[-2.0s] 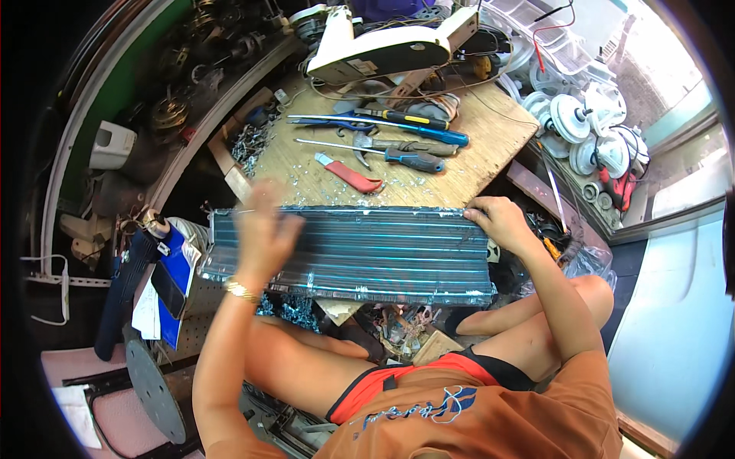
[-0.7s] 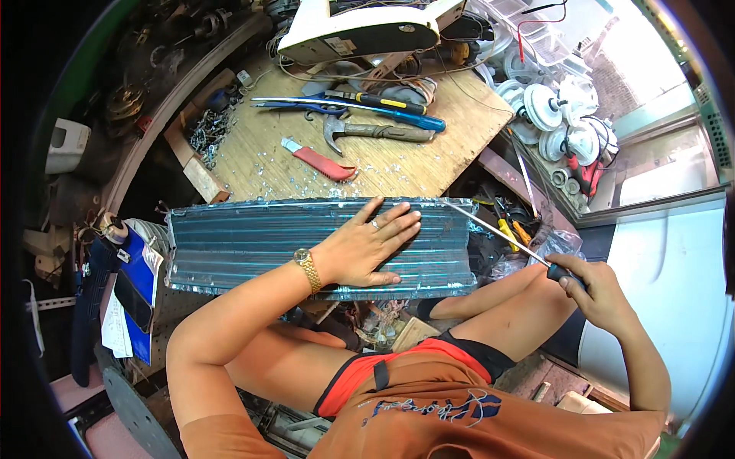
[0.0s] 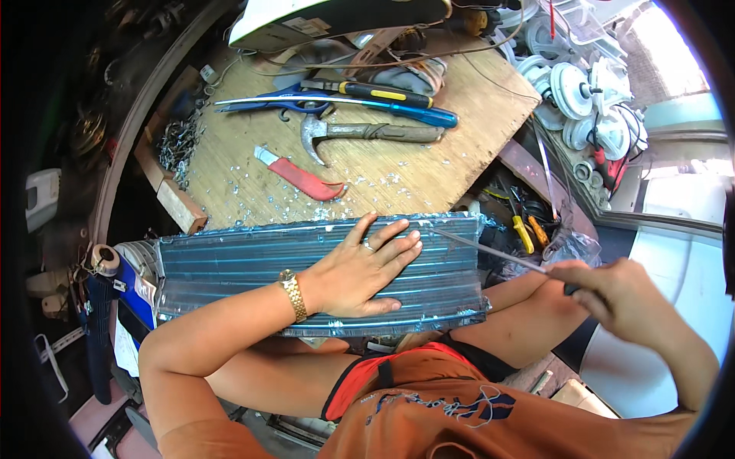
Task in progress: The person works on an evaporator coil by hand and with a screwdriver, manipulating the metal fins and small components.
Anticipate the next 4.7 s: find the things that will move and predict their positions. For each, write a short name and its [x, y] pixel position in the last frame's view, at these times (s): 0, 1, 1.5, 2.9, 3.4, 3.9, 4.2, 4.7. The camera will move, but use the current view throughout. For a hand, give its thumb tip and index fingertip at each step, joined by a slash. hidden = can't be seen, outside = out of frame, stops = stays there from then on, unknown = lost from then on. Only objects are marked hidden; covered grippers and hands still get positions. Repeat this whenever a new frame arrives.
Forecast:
long screwdriver with blue and black handle: [523, 263] [533, 267] [549, 275] [553, 263] [560, 271] [574, 289] [565, 283] [572, 291]
left hand: [398, 305]/[417, 245] [396, 299]/[418, 245] [392, 292]/[414, 238] [391, 301]/[415, 246] [391, 297]/[414, 244] [392, 291]/[413, 234] [391, 297]/[414, 241] [341, 269]/[356, 222]
right hand: [581, 303]/[561, 279] [587, 310]/[577, 286] [593, 318]/[585, 292] [592, 304]/[585, 282] [602, 306]/[596, 285] [596, 322]/[593, 295] [598, 317]/[592, 295] [602, 340]/[601, 299]

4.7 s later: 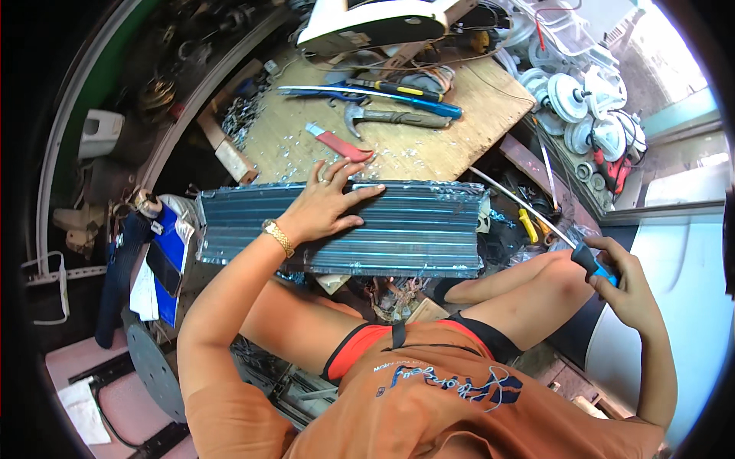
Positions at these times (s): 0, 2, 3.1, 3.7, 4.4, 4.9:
long screwdriver with blue and black handle: [549, 224] [483, 200] [504, 205] [492, 200] [453, 187] [438, 191]
left hand: [363, 227]/[378, 185] [369, 224]/[370, 178] [366, 226]/[370, 179] [368, 222]/[367, 173] stops
right hand: [593, 288]/[586, 248] [544, 232]/[527, 216] [560, 235]/[546, 221] [549, 227]/[532, 209] [520, 212]/[506, 200] [507, 214]/[491, 201]

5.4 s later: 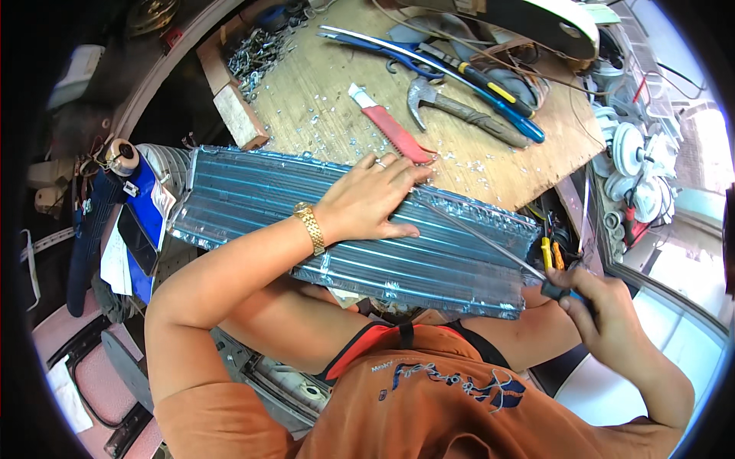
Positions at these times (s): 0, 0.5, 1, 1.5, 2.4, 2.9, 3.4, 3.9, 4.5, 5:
blue finned evaporator coil: [355, 232] [353, 231] [351, 218] [356, 217] [350, 217] [353, 216] [358, 216] [364, 215] [370, 217] [364, 212]
long screwdriver with blue and black handle: [508, 255] [451, 123] [397, 75] stops
red utility knife: [390, 127] [390, 127] [386, 114] [491, 162] [507, 205] [530, 212] [545, 220] [575, 238] [594, 255] [569, 241]
left hand: [414, 236]/[430, 172] [345, 159]/[321, 119] [368, 143]/[355, 141] [384, 152]/[371, 154] [379, 147]/[365, 149] [376, 146]/[363, 148] [374, 145]/[359, 149] [371, 145]/[355, 148] [369, 145]/[353, 145] [375, 143]/[362, 147]
right hand: [566, 304]/[556, 279] [498, 173]/[503, 150] [372, 102]/[371, 95] [475, 165]/[478, 153] [423, 193]/[424, 187] [443, 201]/[448, 195] [457, 209]/[467, 201] [496, 221]/[506, 215] [532, 234]/[539, 229] [503, 198]/[500, 184]

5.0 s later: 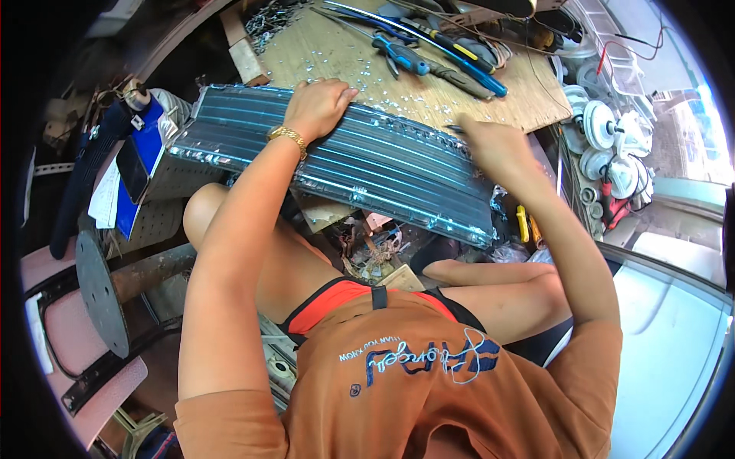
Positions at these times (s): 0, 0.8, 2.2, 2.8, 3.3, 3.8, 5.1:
long screwdriver with blue and black handle: [377, 40] [377, 40] [377, 40] [377, 40] [377, 40] [384, 44] [500, 166]
red utility knife: [534, 179] [465, 142] [551, 196] [564, 208] [527, 113] [480, 81] [480, 81]
left hand: [355, 92]/[344, 100] [358, 92]/[344, 99] [351, 91]/[337, 96] [350, 94]/[337, 99] [356, 93]/[342, 100] [352, 105]/[342, 108] [367, 181]/[397, 151]
right hand: [467, 137]/[464, 127] [393, 131]/[388, 123] [490, 177]/[484, 169] [515, 193]/[509, 181] [477, 93]/[472, 81] [404, 70]/[403, 48] [562, 193]/[551, 162]

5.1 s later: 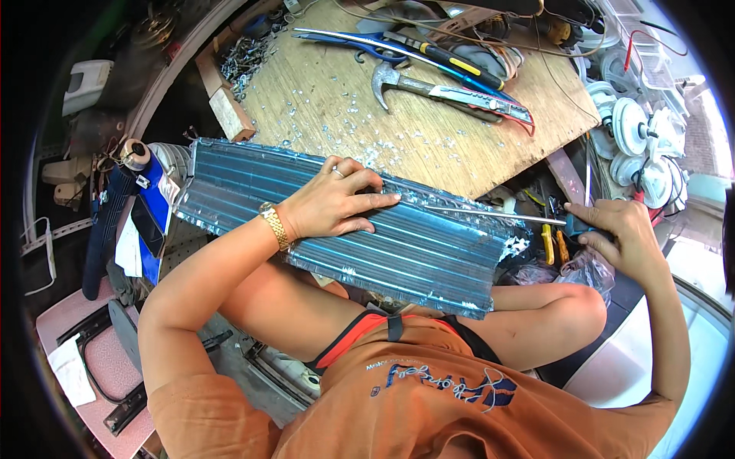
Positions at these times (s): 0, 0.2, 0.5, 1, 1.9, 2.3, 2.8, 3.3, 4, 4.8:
long screwdriver with blue and black handle: [511, 216] [510, 214] [498, 242] [503, 227] [532, 246] [525, 221] [550, 247] [547, 243] [539, 236] [557, 263]
left hand: [369, 233]/[397, 199] [372, 234]/[398, 202] [369, 235]/[389, 201] [373, 234]/[390, 185] [409, 227]/[415, 176] [410, 236]/[417, 182] [409, 229]/[416, 178] [408, 236]/[417, 179] [408, 236]/[420, 178] [411, 242]/[441, 216]
right hand: [584, 244]/[574, 206] [586, 239]/[574, 203] [565, 285]/[556, 252] [568, 260]/[554, 226] [583, 281]/[582, 255] [592, 238]/[585, 208] [599, 288]/[597, 257] [605, 280]/[598, 248] [597, 264]/[588, 228] [609, 302]/[602, 275]

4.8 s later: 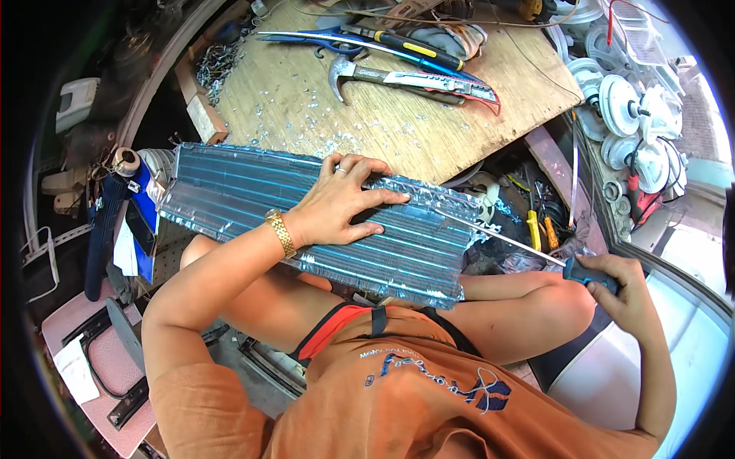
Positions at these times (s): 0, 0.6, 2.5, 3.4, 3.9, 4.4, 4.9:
long screwdriver with blue and black handle: [531, 249] [542, 238] [472, 150] [523, 260] [523, 255] [542, 210] [401, 121]
left hand: [376, 229]/[404, 202] [377, 229]/[408, 203] [378, 227]/[418, 210] [427, 225]/[410, 179] [428, 229]/[408, 181] [417, 203]/[412, 179] [420, 201]/[410, 170]
right hand: [592, 292]/[583, 262] [597, 283]/[591, 251] [517, 201]/[514, 169] [577, 302]/[568, 284] [581, 282]/[575, 265] [602, 263]/[603, 230] [449, 143]/[449, 125]

